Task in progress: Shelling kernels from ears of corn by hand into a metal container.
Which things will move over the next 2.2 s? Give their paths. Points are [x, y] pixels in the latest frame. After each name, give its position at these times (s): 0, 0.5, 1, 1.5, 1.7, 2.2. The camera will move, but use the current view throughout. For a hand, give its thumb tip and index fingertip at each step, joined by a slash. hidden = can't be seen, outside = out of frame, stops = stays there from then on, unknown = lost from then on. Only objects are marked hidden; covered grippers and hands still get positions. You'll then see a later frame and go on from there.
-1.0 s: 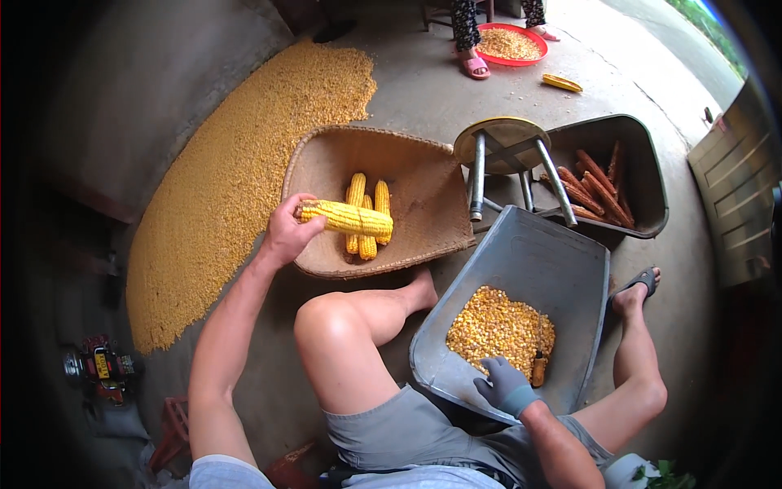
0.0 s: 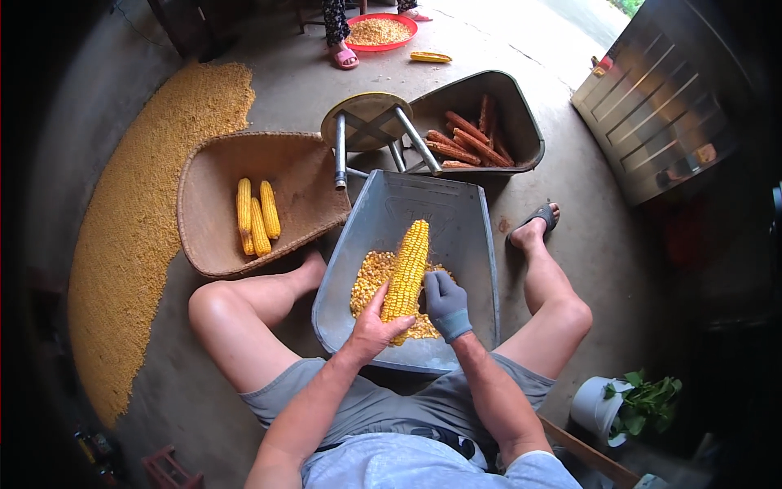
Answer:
right hand: [428, 276]/[428, 280] [452, 253]/[446, 252] [459, 253]/[463, 245] [409, 315]/[410, 313] [431, 283]/[434, 280] [441, 278]/[442, 284]

